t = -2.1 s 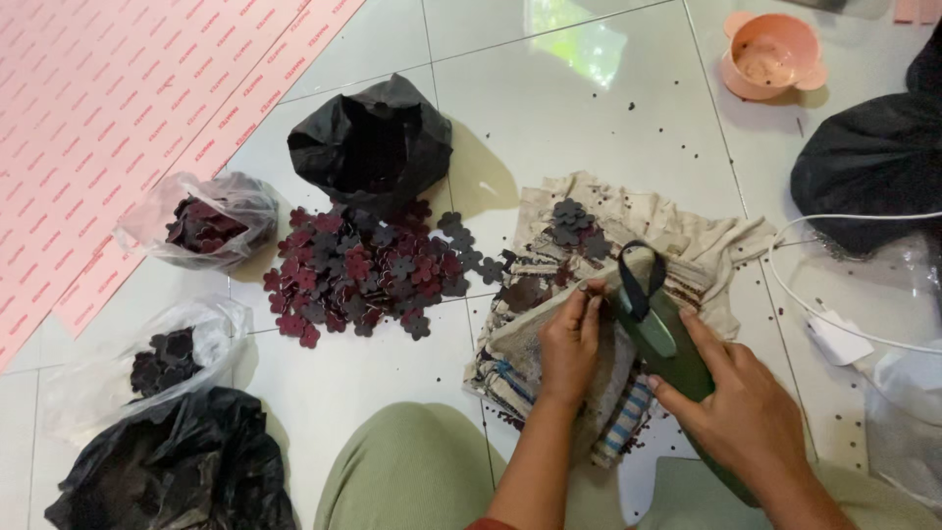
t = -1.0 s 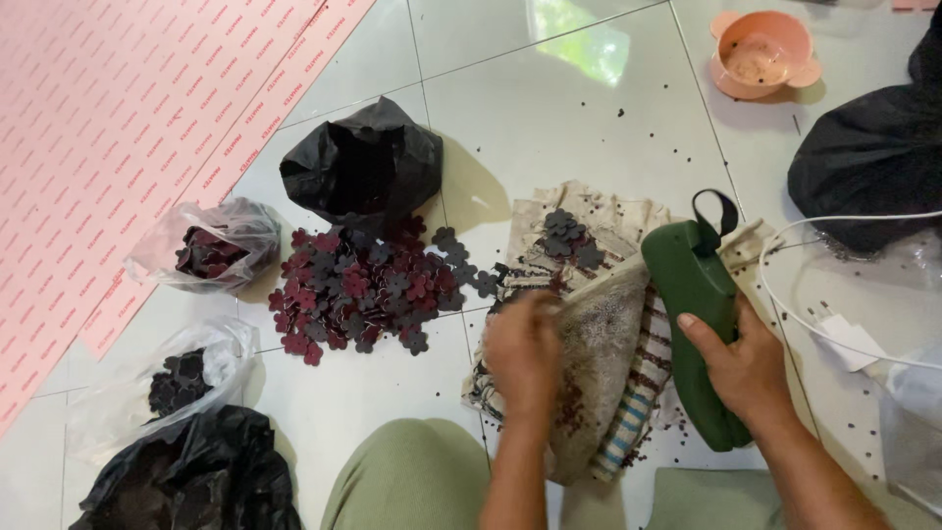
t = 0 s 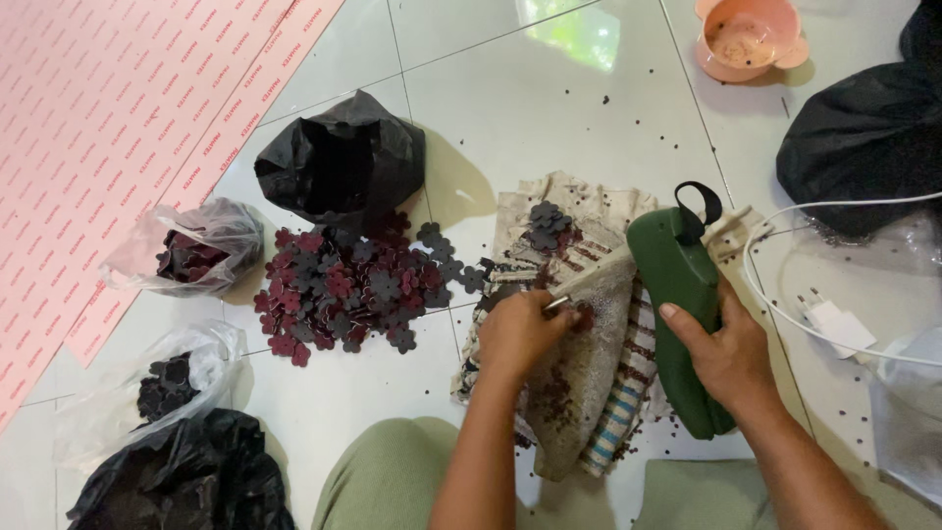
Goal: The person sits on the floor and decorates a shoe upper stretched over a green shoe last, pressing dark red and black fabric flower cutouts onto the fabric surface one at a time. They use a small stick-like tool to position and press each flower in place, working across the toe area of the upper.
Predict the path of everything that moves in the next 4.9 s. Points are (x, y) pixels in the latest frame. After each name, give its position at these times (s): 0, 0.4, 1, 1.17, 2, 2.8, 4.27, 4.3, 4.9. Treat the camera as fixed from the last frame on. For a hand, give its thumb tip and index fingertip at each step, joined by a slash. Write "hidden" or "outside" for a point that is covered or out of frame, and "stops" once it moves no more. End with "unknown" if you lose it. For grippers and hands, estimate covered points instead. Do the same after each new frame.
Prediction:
green shoe last: (681, 319) (683, 317) (682, 317) (682, 316) (782, 361) (806, 447) (671, 376) (671, 376) (702, 320)
small metal hole punch: (556, 303) (538, 285) (543, 292) (545, 294) (585, 304) (599, 302) (578, 293) (578, 293) (581, 313)
left hand: (575, 314)/(555, 311) (546, 294)/(546, 277) (553, 301)/(551, 292) (555, 302)/(553, 292) (586, 315)/(587, 303) (598, 315)/(597, 292) (583, 305)/(586, 292) (582, 304)/(586, 292) (583, 318)/(578, 300)
right hand: (669, 309)/(698, 268) (670, 307)/(697, 271) (668, 308)/(695, 267) (669, 311)/(696, 271) (697, 420)/(731, 337) (680, 384)/(739, 294) (643, 395)/(686, 327) (642, 399)/(685, 332) (690, 307)/(707, 286)

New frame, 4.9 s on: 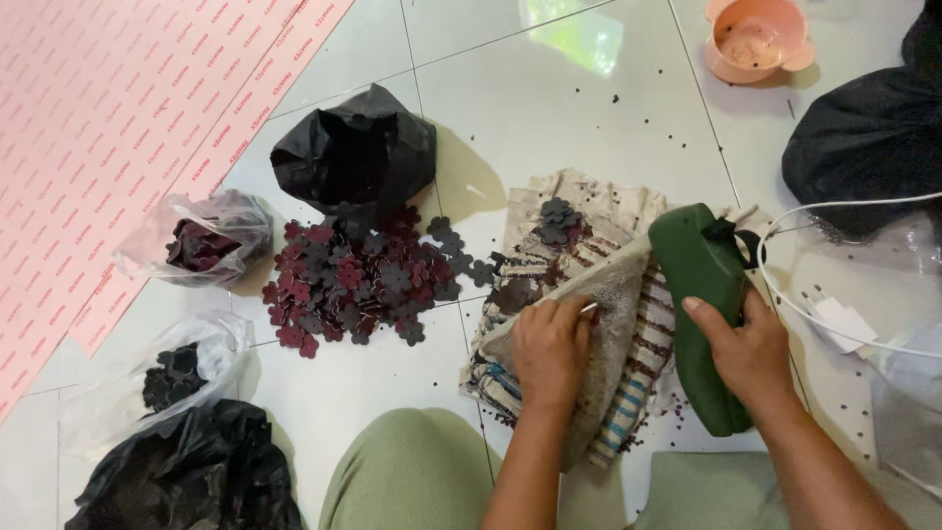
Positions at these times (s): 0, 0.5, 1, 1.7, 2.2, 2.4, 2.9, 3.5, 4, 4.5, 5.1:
small metal hole punch: (587, 308) (536, 251) (541, 234) (545, 237) (534, 243) (535, 241) (558, 292) (543, 290) (546, 292) (552, 294) (593, 299)
dark red flower cutout: hidden hidden hidden hidden hidden (545, 245) (577, 300) (580, 314) (580, 314) (580, 314) hidden
left hand: (589, 313)/(584, 295) (545, 259)/(533, 246) (545, 243)/(541, 233) (558, 243)/(544, 236) (540, 248)/(533, 238) (558, 251)/(532, 242) (577, 301)/(555, 304) (560, 296)/(538, 306) (555, 299)/(560, 283) (563, 300)/(566, 287) (589, 315)/(594, 295)
right hand: (694, 303)/(710, 284) (683, 306)/(706, 284) (681, 307)/(703, 286) (680, 306)/(700, 284) (679, 306)/(700, 283) (679, 307)/(700, 284) (676, 304)/(700, 279) (677, 304)/(701, 276) (676, 303)/(701, 274) (677, 304)/(698, 276) (703, 362)/(745, 305)

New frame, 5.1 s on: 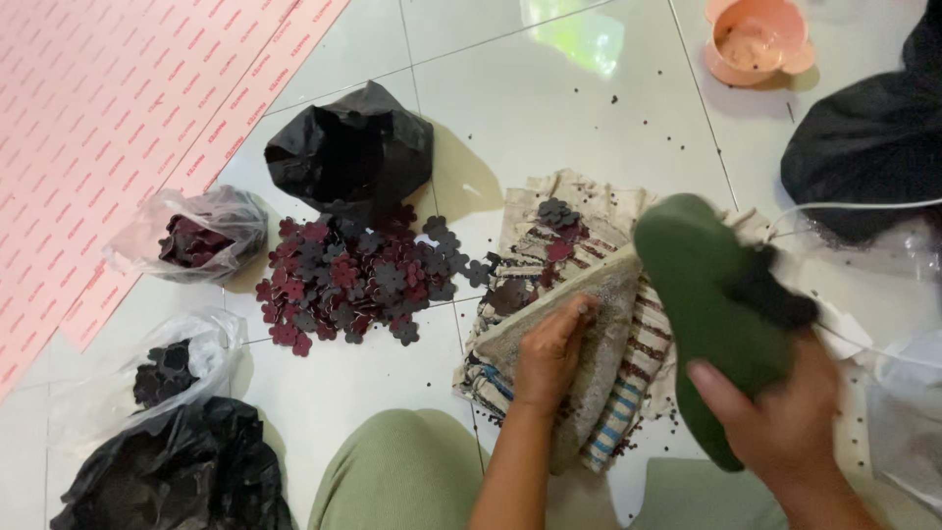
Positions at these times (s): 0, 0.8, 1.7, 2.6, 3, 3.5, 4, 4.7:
green shoe last: (717, 324) (809, 358) (649, 372) (715, 373) (710, 370) (708, 374) (700, 369) (699, 369)
small metal hole punch: (589, 302) (605, 301) hidden (589, 303) (472, 292) (557, 241) (585, 309) (559, 285)
dark red flower cutout: (559, 249) (559, 249) (559, 249) (559, 249) (559, 249) (572, 276) (583, 301) (586, 302)
left hand: (585, 317)/(589, 298) (599, 320)/(602, 298) (602, 326)/(609, 306) (587, 312)/(581, 286) (483, 280)/(474, 273) (559, 249)/(555, 242) (577, 321)/(579, 303) (563, 290)/(569, 275)
right hand: (697, 367)/(741, 310) (721, 404)/(783, 308) (633, 378)/(670, 305) (728, 348)/(695, 367) (726, 342)/(684, 353) (731, 344)/(680, 346) (722, 338)/(673, 344) (720, 338)/(671, 346)

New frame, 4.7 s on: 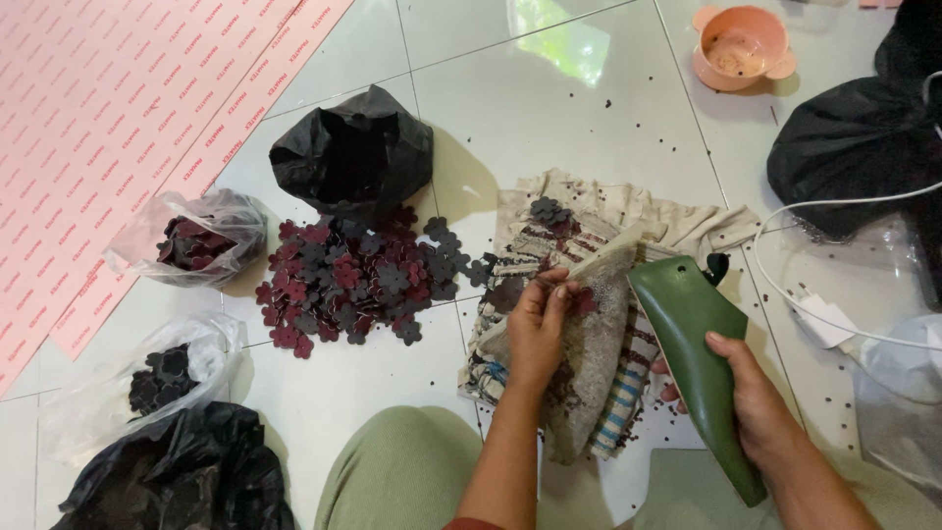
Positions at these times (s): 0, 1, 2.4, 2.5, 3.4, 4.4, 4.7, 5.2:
green shoe last: (695, 364) (679, 377) (700, 346) (822, 349) (669, 386) (679, 345) stops
small metal hole punch: (556, 284) (587, 296) (599, 293) (597, 294) (517, 296) (544, 224) (541, 217) (546, 311)
left hand: (561, 289)/(567, 275) (586, 304)/(588, 289) (593, 309)/(595, 289) (593, 309)/(594, 286) (524, 293)/(528, 282) (548, 231)/(541, 213) (544, 223)/(538, 207) (558, 323)/(546, 319)
right hand: (715, 333)/(667, 342) (659, 369)/(688, 324) (687, 385)/(728, 315) (691, 399)/(737, 324) (651, 374)/(680, 344) (671, 329)/(680, 320) (669, 331)/(675, 321) (666, 325)/(673, 316)

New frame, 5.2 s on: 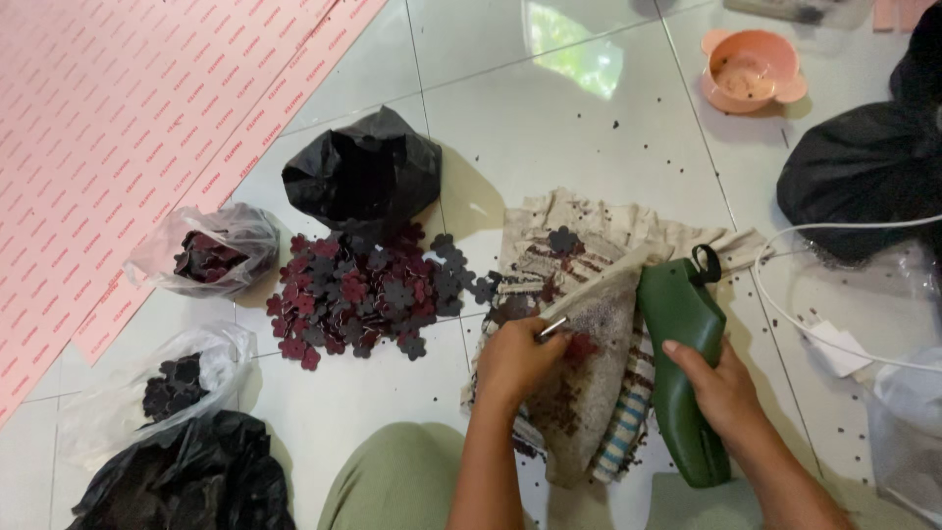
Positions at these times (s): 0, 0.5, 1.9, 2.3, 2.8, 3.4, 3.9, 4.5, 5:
green shoe last: (683, 364) (679, 362) (676, 360) (678, 361) (678, 362) (689, 358) (630, 373) (666, 360) (827, 409)
small metal hole punch: (552, 328) (527, 315) (548, 348) (548, 294) (551, 300) (579, 311) hidden hidden (605, 302)
dark red flower cutout: (578, 346) (568, 327) (580, 316) stops
left hand: (563, 340)/(551, 336) (549, 325)/(539, 326) (560, 368)/(550, 350) (559, 297)/(562, 287) (560, 304)/(566, 295) (581, 317)/(586, 304) (591, 332)/(594, 316) (598, 320)/(600, 296) (601, 322)/(607, 301)
right hand: (673, 346)/(681, 335) (669, 345)/(677, 333) (665, 347)/(672, 329) (664, 349)/(675, 333) (663, 349)/(674, 334) (667, 361)/(724, 299) (622, 402)/(656, 320) (656, 392)/(691, 319) (648, 391)/(680, 339)

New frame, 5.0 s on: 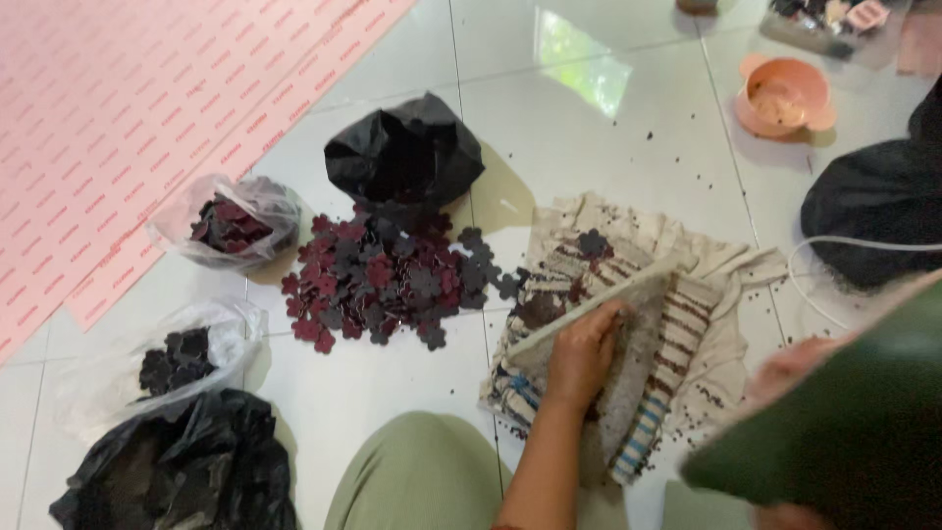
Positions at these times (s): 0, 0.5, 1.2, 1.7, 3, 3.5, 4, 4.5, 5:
green shoe last: (839, 427) (673, 394) (702, 355) (699, 350) (647, 406) (835, 455) (832, 424) (671, 432) (676, 424)
small metal hole punch: (620, 311) (598, 302) (547, 330) (556, 336) hidden (609, 343) (607, 341) (583, 337) (531, 322)
left hand: (614, 330)/(621, 309) (605, 313)/(609, 302) (560, 333)/(563, 322) (571, 341)/(574, 333) (596, 363)/(606, 343) (608, 364)/(614, 335) (608, 358)/(609, 335) (591, 344)/(594, 332) (544, 332)/(550, 323)
right hand: (662, 400)/(695, 351) (646, 405)/(694, 336) (693, 346)/(706, 329) (689, 343)/(705, 327) (632, 434)/(665, 353) (671, 443)/(703, 375) (694, 474)/(746, 387) (645, 432)/(693, 372) (662, 418)/(690, 381)

